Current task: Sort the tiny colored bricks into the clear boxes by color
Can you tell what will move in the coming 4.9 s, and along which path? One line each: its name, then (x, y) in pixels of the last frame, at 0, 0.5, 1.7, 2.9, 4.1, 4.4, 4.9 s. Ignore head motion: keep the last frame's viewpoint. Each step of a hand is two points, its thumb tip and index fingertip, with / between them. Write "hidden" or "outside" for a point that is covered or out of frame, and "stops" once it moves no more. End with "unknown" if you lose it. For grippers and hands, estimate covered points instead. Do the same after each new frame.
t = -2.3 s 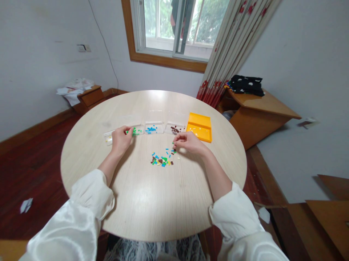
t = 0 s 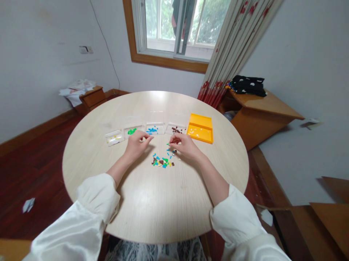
tiny green brick: (168, 144) (164, 146) (142, 132) hidden hidden hidden hidden
tiny blue brick: hidden hidden (169, 154) (168, 153) (168, 141) (162, 136) (151, 130)
left hand: (152, 137)/(150, 140) (161, 146)/(163, 147) (144, 132)/(145, 133) (149, 128)/(151, 128) (168, 143)/(170, 143) (161, 136)/(162, 138) (151, 130)/(152, 131)
right hand: (170, 145)/(171, 145) (166, 147)/(166, 147) (168, 145)/(166, 148) (169, 154)/(168, 156) (169, 143)/(170, 141) (173, 146)/(171, 146) (176, 153)/(174, 154)

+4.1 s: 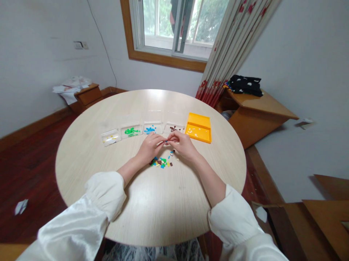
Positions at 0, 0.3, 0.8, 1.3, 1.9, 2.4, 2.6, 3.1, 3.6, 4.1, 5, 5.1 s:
tiny blue brick: (166, 141) (160, 136) (149, 129) hidden hidden hidden hidden hidden hidden hidden hidden hidden
tiny blue brick: (172, 154) (172, 154) (171, 154) (170, 141) (167, 140) (152, 130) (151, 129) hidden hidden hidden hidden hidden
tiny brown brick: (174, 151) (174, 151) (174, 151) (174, 151) (174, 151) (174, 151) (174, 151) (173, 150) (178, 136) (180, 128) hidden hidden
left hand: (166, 143)/(168, 143) (158, 136)/(159, 138) (148, 130)/(150, 130) (154, 131)/(154, 131) (165, 141)/(165, 142) (152, 130)/(153, 132) (150, 130)/(151, 130) (152, 130)/(150, 125) (154, 135)/(147, 144) (161, 150)/(160, 154) (149, 155)/(153, 155) (149, 155)/(153, 156)
right hand: (167, 143)/(168, 141) (171, 146)/(169, 146) (174, 153)/(172, 154) (172, 142)/(170, 143) (170, 141)/(168, 142) (177, 151)/(173, 151) (177, 152)/(172, 153) (175, 149)/(172, 151) (179, 136)/(174, 135) (179, 133)/(176, 126) (175, 139)/(174, 139) (178, 135)/(176, 135)

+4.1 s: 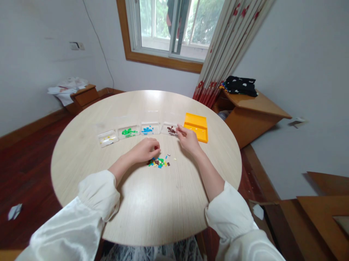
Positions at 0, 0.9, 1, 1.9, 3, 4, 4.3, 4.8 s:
tiny blue brick: (150, 155) (149, 154) (149, 154) (146, 142) (140, 139) (145, 127) (145, 128) hidden
tiny blue brick: hidden hidden hidden (151, 156) (152, 156) (159, 144) (160, 144) (162, 141)
left hand: (159, 150)/(158, 154) (147, 155)/(151, 156) (147, 155)/(150, 156) (144, 143)/(144, 145) (140, 141)/(139, 143) (144, 129)/(146, 128) (143, 129)/(146, 129) (150, 132)/(151, 132)
right hand: (176, 132)/(173, 126) (172, 139)/(171, 139) (175, 134)/(174, 135) (171, 140)/(167, 140) (154, 155)/(151, 158) (163, 144)/(158, 145) (162, 145)/(158, 145) (165, 142)/(162, 142)

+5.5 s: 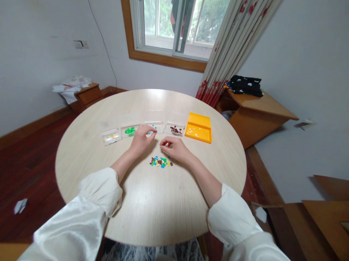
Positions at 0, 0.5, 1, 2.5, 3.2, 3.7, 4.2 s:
tiny blue brick: (156, 132) (148, 127) hidden hidden hidden hidden hidden
tiny blue brick: (156, 157) (156, 158) (157, 150) (151, 127) hidden hidden hidden
tiny blue brick: hidden hidden hidden hidden (155, 160) (155, 160) (159, 148)
left hand: (154, 133)/(157, 134) (146, 129)/(148, 130) (147, 130)/(150, 130) (151, 130)/(152, 128) (147, 130)/(149, 129) (145, 129)/(148, 129) (157, 135)/(158, 137)
right hand: (162, 146)/(160, 147) (159, 158)/(155, 160) (160, 151)/(157, 152) (170, 149)/(167, 151) (162, 154)/(160, 155) (157, 159)/(157, 160) (161, 149)/(160, 150)

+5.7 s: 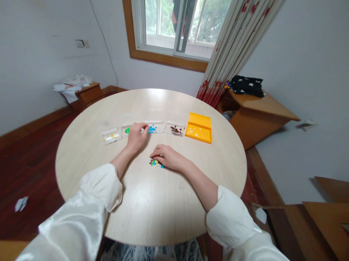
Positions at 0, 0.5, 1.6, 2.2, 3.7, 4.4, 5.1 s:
tiny brown brick: (151, 157) (170, 136) hidden hidden hidden hidden hidden
tiny brown brick: hidden hidden (156, 154) (156, 154) (163, 140) hidden hidden
tiny brown brick: (151, 163) (151, 163) (151, 163) (151, 163) (151, 163) (152, 163) (158, 143)
left hand: (149, 127)/(150, 129) (153, 152)/(154, 154) (155, 146)/(155, 148) (158, 140)/(158, 143) (160, 140)/(160, 141) (153, 162)/(151, 160) (155, 145)/(156, 146)
right hand: (154, 158)/(150, 161) (171, 137)/(170, 137) (164, 141)/(160, 137) (164, 138)/(162, 138) (162, 139)/(164, 139) (167, 141)/(165, 139) (160, 147)/(158, 147)

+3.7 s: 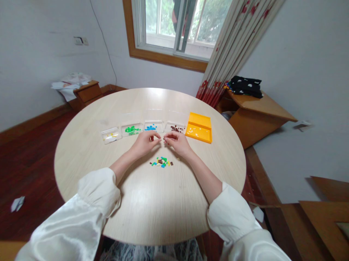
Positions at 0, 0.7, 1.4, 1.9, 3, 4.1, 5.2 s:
tiny brown brick: (151, 163) (152, 162) (158, 143) (159, 141) (170, 132) hidden hidden
tiny green brick: hidden hidden (162, 158) (162, 158) (161, 157) (157, 142) (132, 126)
left hand: (160, 140)/(160, 141) (153, 161)/(152, 160) (156, 144)/(157, 145) (161, 142)/(159, 138) (157, 157)/(160, 156) (156, 144)/(159, 143) (131, 127)/(133, 125)
right hand: (163, 138)/(164, 138) (168, 140)/(165, 139) (160, 147)/(159, 147) (158, 146)/(156, 141) (170, 137)/(167, 133) (163, 153)/(161, 154) (166, 143)/(164, 142)

